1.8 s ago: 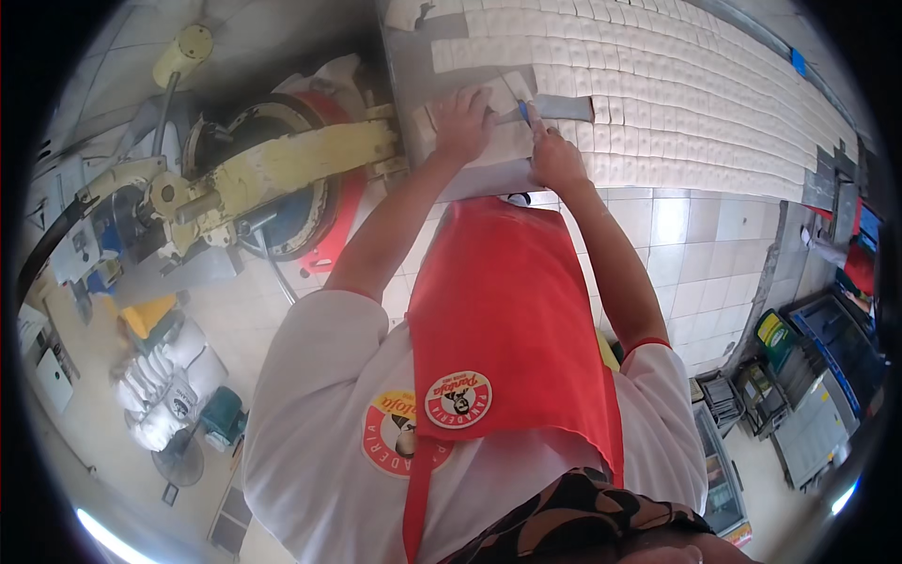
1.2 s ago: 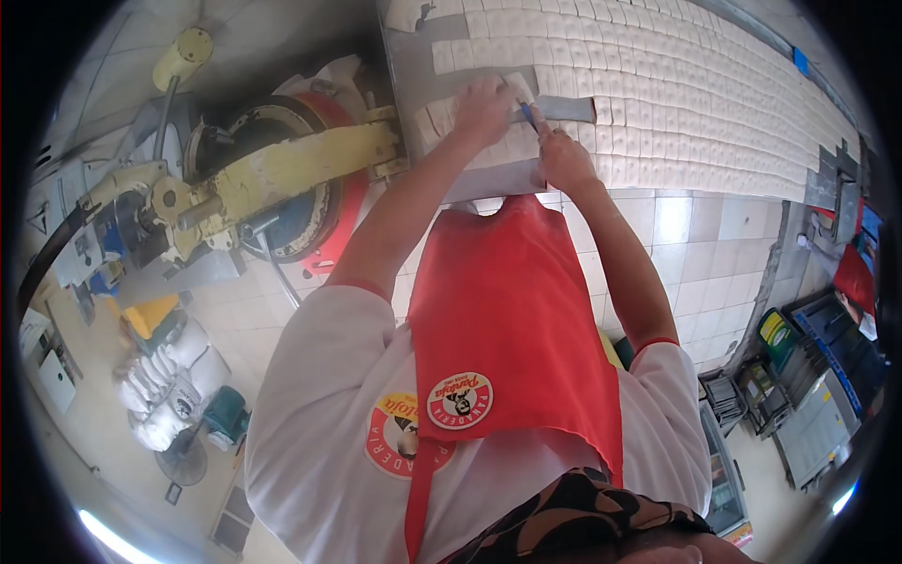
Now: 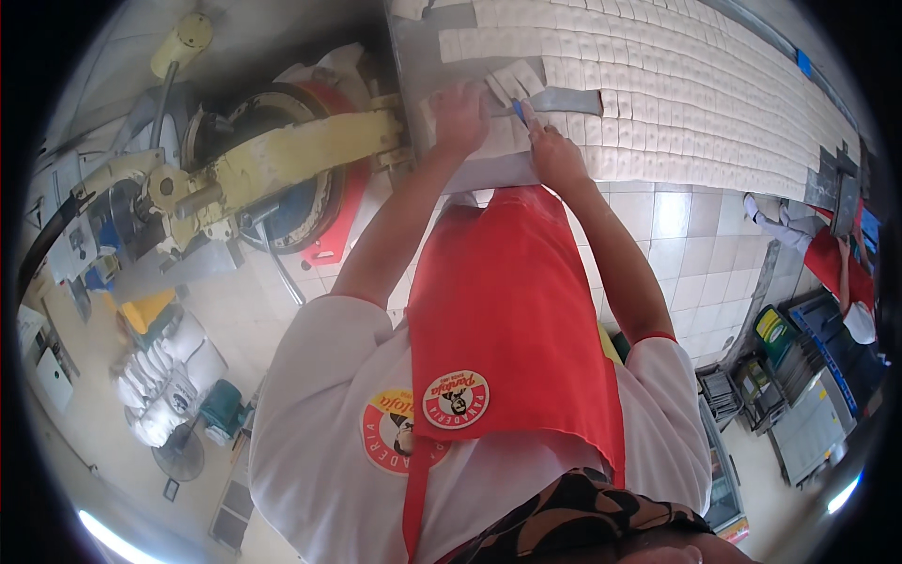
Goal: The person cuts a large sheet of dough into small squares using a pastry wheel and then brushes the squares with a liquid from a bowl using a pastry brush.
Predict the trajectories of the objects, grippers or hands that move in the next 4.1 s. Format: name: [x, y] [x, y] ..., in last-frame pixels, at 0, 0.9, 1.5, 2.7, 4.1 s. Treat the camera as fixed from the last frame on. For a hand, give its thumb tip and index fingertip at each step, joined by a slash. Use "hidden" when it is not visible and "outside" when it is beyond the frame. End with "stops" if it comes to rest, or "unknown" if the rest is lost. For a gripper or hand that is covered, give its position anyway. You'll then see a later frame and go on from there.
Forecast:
blue-handled knife: [520, 111] [533, 139] [573, 137] [595, 169] [593, 207]
long dough strip: [409, 8] [409, 8] [409, 8] [409, 8] [393, 36]
left hand: [484, 103]/[484, 89] [492, 101]/[502, 88] [483, 111]/[476, 81] [502, 125]/[487, 93] [377, 35]/[372, 31]
right hand: [541, 145]/[530, 107] [556, 178]/[544, 136] [583, 176]/[589, 139] [601, 205]/[612, 173] [588, 240]/[605, 212]

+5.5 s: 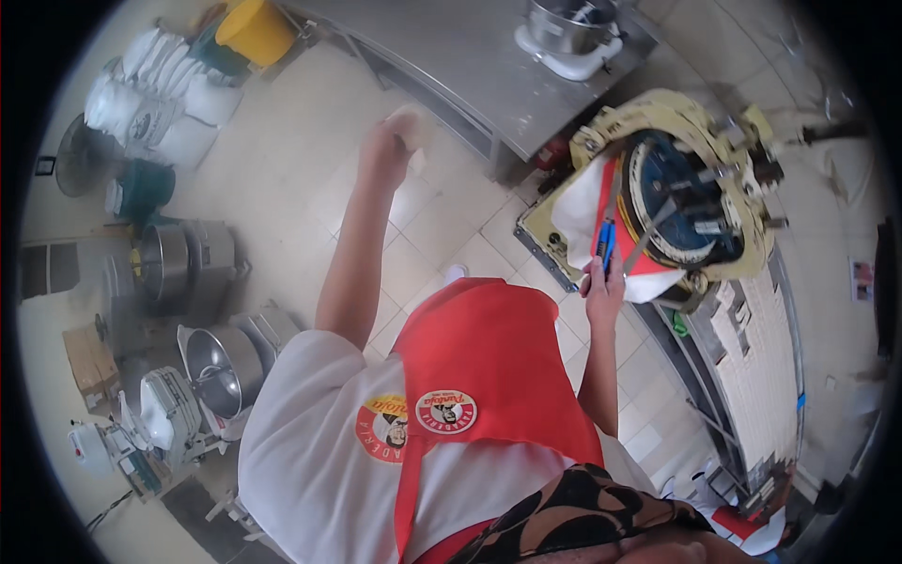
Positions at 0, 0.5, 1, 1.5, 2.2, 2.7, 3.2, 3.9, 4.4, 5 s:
blue-handled knife: [609, 226] [594, 198] [581, 183] [584, 166] stops
long dough strip: [407, 130] [481, 107] [476, 139] [477, 131] [464, 124] [460, 127] [462, 124] [461, 126] [477, 131] [476, 134]
left hand: [412, 131]/[412, 118] [459, 97]/[459, 86] [455, 129]/[449, 114] [492, 153]/[505, 122] [452, 142]/[463, 107] [447, 134]/[455, 106] [441, 135]/[447, 108] [449, 141]/[453, 112] [484, 154]/[492, 122] [511, 164]/[521, 133]
right hand: [599, 260]/[615, 240] [603, 226]/[611, 203] [591, 211]/[604, 188] [514, 162]/[530, 128] [490, 155]/[500, 121] [463, 142]/[470, 112] [453, 139]/[458, 112] [448, 152]/[469, 118] [513, 162]/[521, 129] [586, 199]/[608, 184]

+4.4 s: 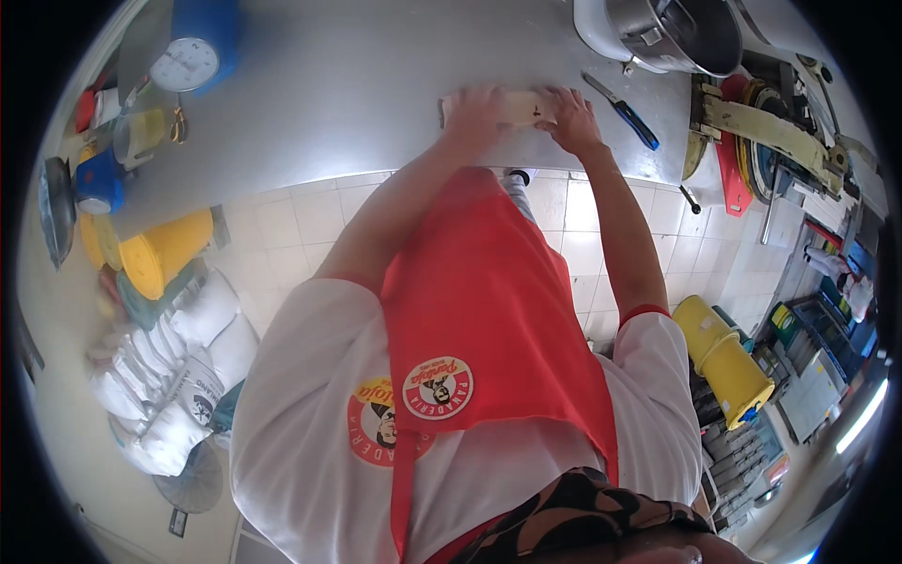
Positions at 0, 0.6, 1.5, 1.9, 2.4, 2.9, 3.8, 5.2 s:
blue-handled knife: [622, 110] [611, 108] [554, 124] [548, 124] [544, 126] [549, 137] [528, 138] [523, 157]
left hand: [511, 129]/[503, 89] [543, 128]/[541, 91] [486, 125]/[480, 90] [524, 106]/[526, 80] [528, 112]/[543, 105] [487, 97]/[492, 88] [510, 111]/[525, 102] [469, 97]/[475, 92]
right hand: [545, 125]/[541, 87] [620, 134]/[634, 113] [548, 156]/[561, 124] [549, 158]/[555, 118] [542, 167]/[551, 127] [541, 178]/[554, 136] [527, 181]/[536, 140] [518, 199]/[533, 162]

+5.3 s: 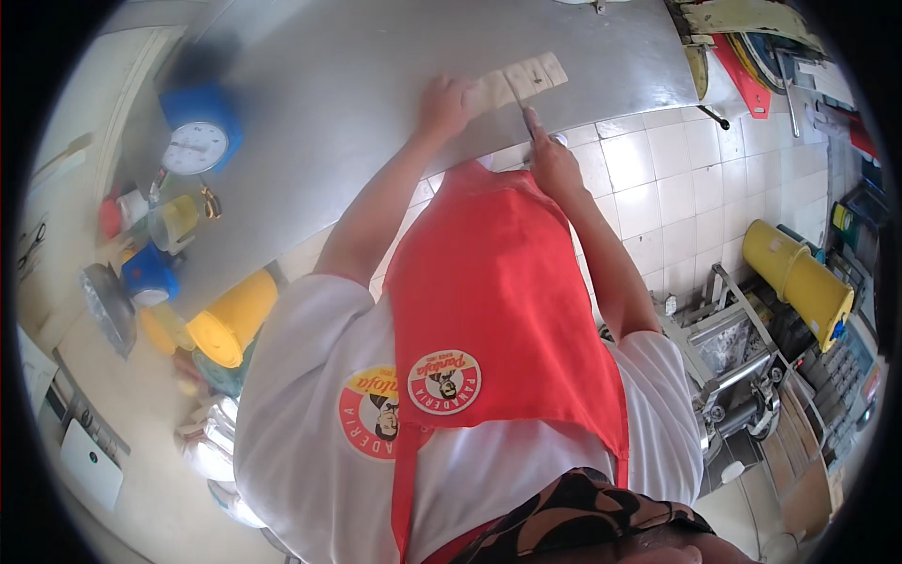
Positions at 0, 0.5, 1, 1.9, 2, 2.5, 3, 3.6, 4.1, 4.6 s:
blue-handled knife: [526, 110] [499, 101] [514, 118] [484, 110] [485, 111] [532, 160] [485, 123] [467, 119] [514, 175] [583, 73]
thin dough trimming: hidden hidden hidden hidden hidden hidden hidden hidden [453, 118] [410, 99]
left hand: [465, 92]/[468, 86] [487, 97]/[496, 83] [457, 104]/[459, 93] [475, 111]/[485, 99] [472, 110]/[483, 98] [445, 94]/[448, 83] [440, 108]/[437, 101] [461, 113]/[466, 101] [453, 112]/[456, 97] [417, 96]/[410, 87]
right hand: [538, 150]/[534, 110] [516, 137]/[508, 99] [528, 158]/[526, 119] [504, 147]/[491, 106] [504, 146]/[488, 105] [540, 201]/[542, 159] [502, 158]/[495, 120] [488, 155]/[478, 112] [524, 211]/[528, 170] [590, 102]/[603, 78]

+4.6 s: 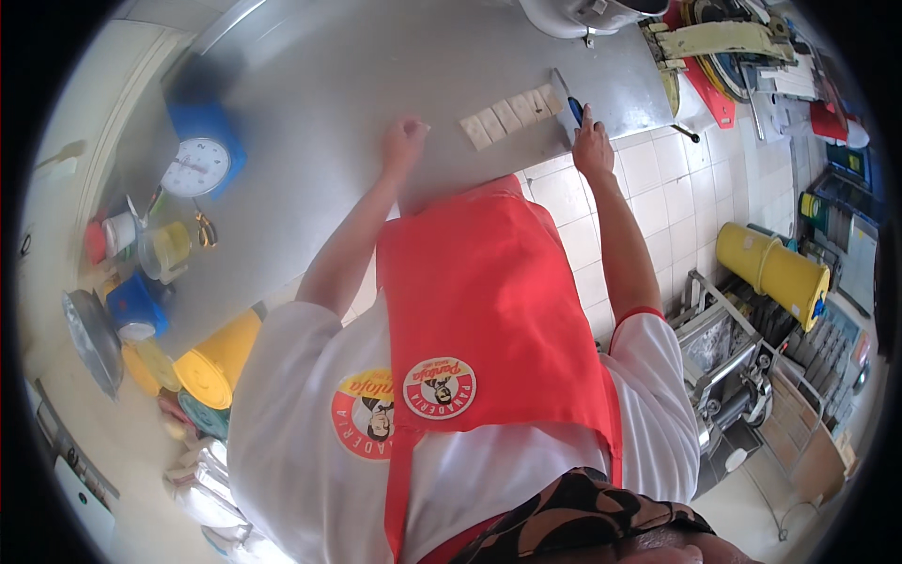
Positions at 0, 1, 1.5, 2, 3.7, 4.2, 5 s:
blue-handled knife: [572, 103] [569, 79] stops
long dough strip: [510, 116] [492, 124] [507, 120] [516, 120] [758, 196] [790, 176] [782, 100]
left hand: [421, 127]/[413, 117] [469, 128]/[453, 133] [488, 122]/[478, 118] [499, 116]/[489, 110] [763, 180]/[760, 185] [797, 166]/[793, 171] [780, 91]/[777, 93]
right hand: [578, 130]/[589, 106] [523, 112]/[528, 98] [526, 117]/[535, 104] [531, 120]/[534, 112] [767, 210]/[764, 203] [797, 188]/[791, 180] [792, 103]/[785, 97]

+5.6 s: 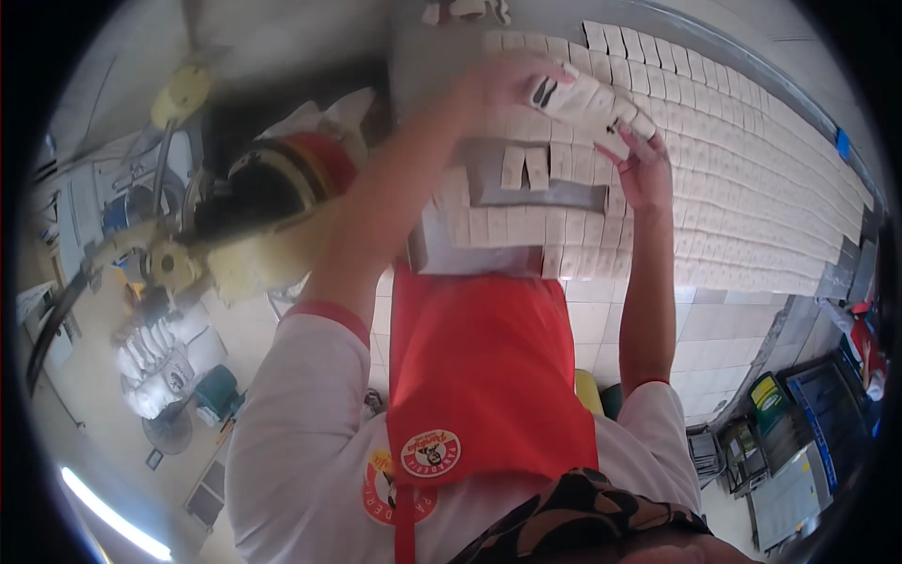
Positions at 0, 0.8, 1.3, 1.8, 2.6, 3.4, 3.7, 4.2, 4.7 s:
long dough strip: [589, 106] [482, 23] [501, 28] [498, 28] [480, 28] [509, 32] [506, 32] [528, 31] [528, 31]
small dough scrap: [433, 14] [433, 14] [433, 14] [433, 14] [433, 14] [433, 14] [433, 14] [408, 21] [403, 78]
left hand: [571, 77]/[575, 80] outside/[455, 1] outside/[471, 1] [471, 10]/outside [451, 4]/outside [475, 20]/outside [469, 18]/outside [408, 32]/[379, 22] [410, 90]/[377, 77]
right hand: [626, 127]/[624, 110] [508, 5]/[510, 2] [554, 1]/outside [540, 33]/outside [482, 23]/outside [547, 32]/outside [552, 35]/[553, 4] [458, 21]/outside [425, 46]/[417, 35]

